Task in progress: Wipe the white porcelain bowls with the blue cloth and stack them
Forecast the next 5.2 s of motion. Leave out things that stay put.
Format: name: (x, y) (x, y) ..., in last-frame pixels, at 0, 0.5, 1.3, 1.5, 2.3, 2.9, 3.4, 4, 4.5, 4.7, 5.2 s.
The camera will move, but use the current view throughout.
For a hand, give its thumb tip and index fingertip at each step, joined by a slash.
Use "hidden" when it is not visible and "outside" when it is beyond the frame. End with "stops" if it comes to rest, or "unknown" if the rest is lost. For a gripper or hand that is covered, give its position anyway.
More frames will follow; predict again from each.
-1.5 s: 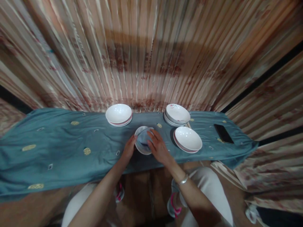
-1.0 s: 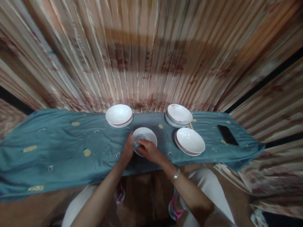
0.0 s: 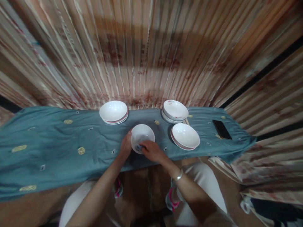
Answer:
light blue cloth: (141, 146) (137, 127) (146, 133) (138, 128) (143, 136) (147, 144) (151, 127) (153, 136) (154, 146) (154, 149) (135, 145)
left hand: (130, 131)/(136, 129) (131, 132)/(136, 131) (136, 133)/(139, 128) (134, 133)/(137, 129) (136, 135)/(139, 130) (135, 134)/(139, 129) (136, 134)/(140, 130) (137, 135)/(139, 130) (133, 135)/(135, 130) stops
right hand: (142, 148)/(138, 146) (136, 134)/(132, 129) (149, 128)/(145, 125) (141, 129)/(137, 124) (144, 139)/(141, 136) (148, 152)/(144, 150) (152, 133)/(147, 128) (154, 133)/(152, 130) (156, 150)/(152, 144) (151, 155)/(148, 148) (137, 149)/(132, 138)

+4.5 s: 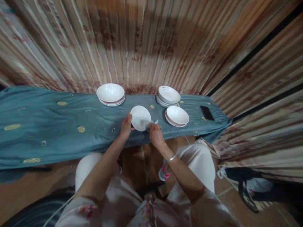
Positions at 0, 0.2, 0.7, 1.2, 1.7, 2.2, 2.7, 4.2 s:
light blue cloth: (150, 125) (150, 127) (133, 123) (140, 114) (139, 123) (136, 113) (145, 113) (141, 121)
right hand: (152, 129)/(148, 124) (148, 132)/(144, 128) (135, 126)/(130, 117) (135, 120)/(135, 115) (139, 125)/(135, 124) (135, 118)/(133, 110) (144, 120)/(142, 114) (139, 124)/(138, 125)

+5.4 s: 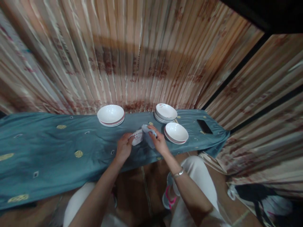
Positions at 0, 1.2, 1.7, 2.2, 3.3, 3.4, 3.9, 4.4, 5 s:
white porcelain bowl with red flowers: (138, 136) (130, 138) (130, 138) (130, 139) (136, 136) (137, 135) (131, 138) stops
light blue cloth: (149, 134) (137, 130) (134, 127) (130, 129) (144, 139) (146, 138) (133, 125) (135, 128) (141, 133)
left hand: (133, 136)/(135, 137) (124, 136)/(125, 137) unknown
right hand: (150, 132)/(146, 127) (140, 128)/(137, 123) (135, 133)/(133, 124) (130, 136)/(128, 126) (145, 127)/(140, 126) (145, 126)/(141, 124) (133, 132)/(130, 125) (136, 130)/(132, 124) (142, 128)/(137, 126)

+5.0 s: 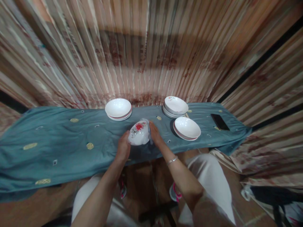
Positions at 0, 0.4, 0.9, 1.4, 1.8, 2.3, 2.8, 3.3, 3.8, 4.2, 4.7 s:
light blue cloth: (148, 128) (148, 122) (138, 125) (141, 124) (145, 127) (149, 131) (150, 123) (137, 123) (143, 129) (148, 126) (145, 120)
left hand: (130, 131)/(134, 131) (137, 132)/(142, 132) (134, 134)/(135, 134) (134, 134)/(136, 134) (132, 134)/(134, 135) (132, 133)/(134, 135) (137, 135)/(138, 135) (133, 132)/(134, 135) (129, 132)/(130, 136) (130, 131)/(134, 133) (133, 132)/(136, 131)
right hand: (150, 122)/(145, 120) (151, 121)/(146, 117) (137, 136)/(135, 125) (143, 129)/(139, 122) (149, 126)/(143, 121) (152, 125)/(146, 122) (152, 121)/(147, 118) (139, 130)/(135, 122) (146, 126)/(141, 122) (149, 122)/(144, 121) (148, 120)/(143, 116)

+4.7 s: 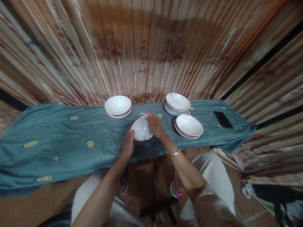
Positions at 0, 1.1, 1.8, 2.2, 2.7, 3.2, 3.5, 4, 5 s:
white porcelain bowl with red flowers: (142, 129) (138, 131) (135, 129) stops
light blue cloth: (146, 117) (142, 120) (146, 130) (143, 133) (136, 136) (133, 128) (136, 129) (140, 130) (138, 131)
left hand: (133, 130)/(136, 129) (132, 127)/(135, 126) (123, 126)/(130, 122) (123, 126)/(131, 121) (123, 128)/(130, 123) (126, 127)/(130, 125) (127, 126)/(131, 124) (125, 126)/(130, 122) (124, 126)/(130, 122)
right hand: (149, 117)/(143, 114) (145, 119)/(139, 116) (150, 125)/(146, 119) (141, 134)/(146, 126) (133, 148)/(136, 134) (133, 140)/(132, 127) (137, 128)/(137, 119) (141, 130)/(144, 121) (137, 136)/(140, 125)

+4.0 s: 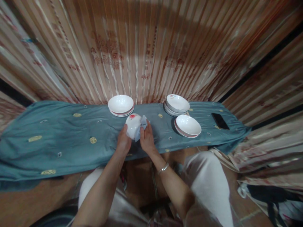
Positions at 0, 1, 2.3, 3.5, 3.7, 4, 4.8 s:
white porcelain bowl with red flowers: (134, 126) (134, 126) (136, 126) (139, 124) (139, 126) (138, 126) (139, 118)
light blue cloth: (141, 127) (140, 128) (142, 131) (139, 130) (137, 125) (143, 121) (146, 136)
left hand: (127, 123)/(132, 120) (127, 123)/(132, 120) (127, 123)/(133, 120) (132, 124)/(135, 124) (133, 124)/(135, 124) (132, 123)/(135, 123) (135, 117)/(135, 116)
right hand: (142, 128)/(145, 120) (139, 134)/(142, 123) (139, 137)/(142, 127) (139, 136)/(140, 125) (138, 124)/(137, 116) (145, 115)/(140, 115) (146, 127)/(149, 121)

